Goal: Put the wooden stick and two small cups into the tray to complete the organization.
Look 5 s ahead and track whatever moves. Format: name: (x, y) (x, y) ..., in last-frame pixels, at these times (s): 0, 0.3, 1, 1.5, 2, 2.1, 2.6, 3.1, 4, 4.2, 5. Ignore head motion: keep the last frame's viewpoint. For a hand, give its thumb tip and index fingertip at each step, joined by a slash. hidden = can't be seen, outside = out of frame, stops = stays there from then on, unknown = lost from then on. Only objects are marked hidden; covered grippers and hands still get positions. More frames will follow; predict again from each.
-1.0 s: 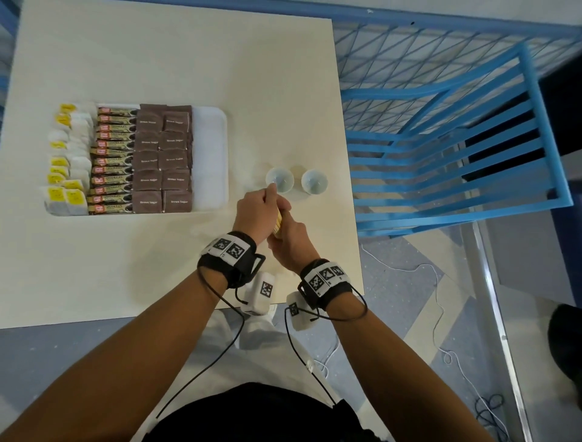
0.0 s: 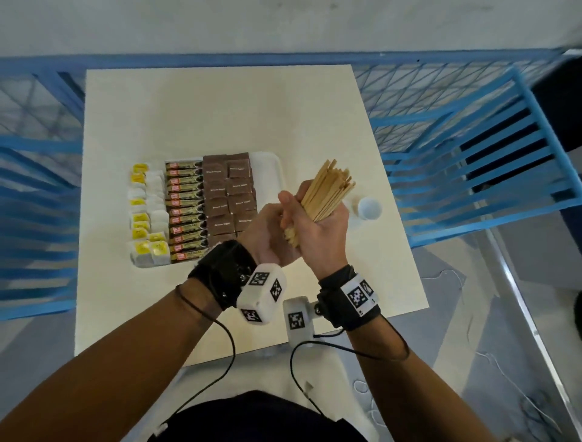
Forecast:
bundle of wooden sticks: (318, 202) (288, 224) (302, 204) (298, 204) (289, 208) (284, 215) (280, 210) (279, 197) (271, 199) stops
left hand: (296, 205)/(316, 204) (291, 134)/(311, 153) (270, 184)/(293, 197) (289, 182)/(310, 192) (276, 178)/(285, 192) (293, 187)/(286, 189) (284, 182)/(280, 181) (278, 173)/(274, 183) (269, 190)/(275, 194) (268, 192)/(271, 189) (276, 221)/(272, 197)
right hand: (284, 195)/(293, 205) (260, 219)/(266, 232) (278, 191)/(280, 204) (269, 188)/(277, 200) (273, 198)/(272, 211) (274, 210)/(272, 222) (272, 213)/(269, 211) (270, 194)/(268, 197) (272, 195)/(272, 203) (277, 199)/(278, 206) (278, 232)/(279, 200)

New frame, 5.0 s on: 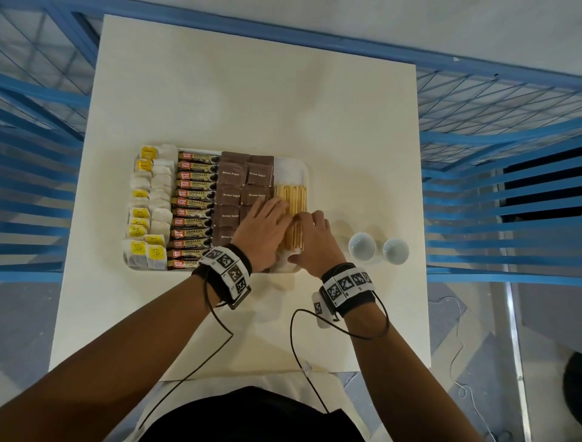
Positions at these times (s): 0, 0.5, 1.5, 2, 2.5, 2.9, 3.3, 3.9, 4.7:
bundle of wooden sticks: (290, 217) (290, 216) (324, 171) stops
white tray of sachets and tea bags: (217, 211) (217, 211) (220, 211) (243, 190) (259, 166) stops
small white cup: (362, 246) (362, 246) (362, 246) (362, 246) (362, 246) (362, 246) (362, 246) (359, 236) (337, 191)
small white cup: (395, 251) (395, 251) (395, 251) (395, 251) (395, 251) (395, 251) (393, 233) (390, 206) (376, 144)
left hand: (289, 248)/(291, 217) (284, 249)/(289, 218) (180, 282)/(183, 272) (197, 253)/(206, 250) (219, 223)/(228, 221) (225, 223)/(230, 220) (322, 245)/(326, 228) (372, 252)/(357, 220) (355, 207)/(330, 177)
right hand: (289, 258)/(297, 221) (287, 252)/(295, 221) (269, 280)/(271, 272) (297, 257)/(293, 257) (313, 229)/(310, 225) (312, 228)/(308, 223) (373, 243)/(370, 231) (379, 218)/(388, 195) (355, 169)/(365, 149)

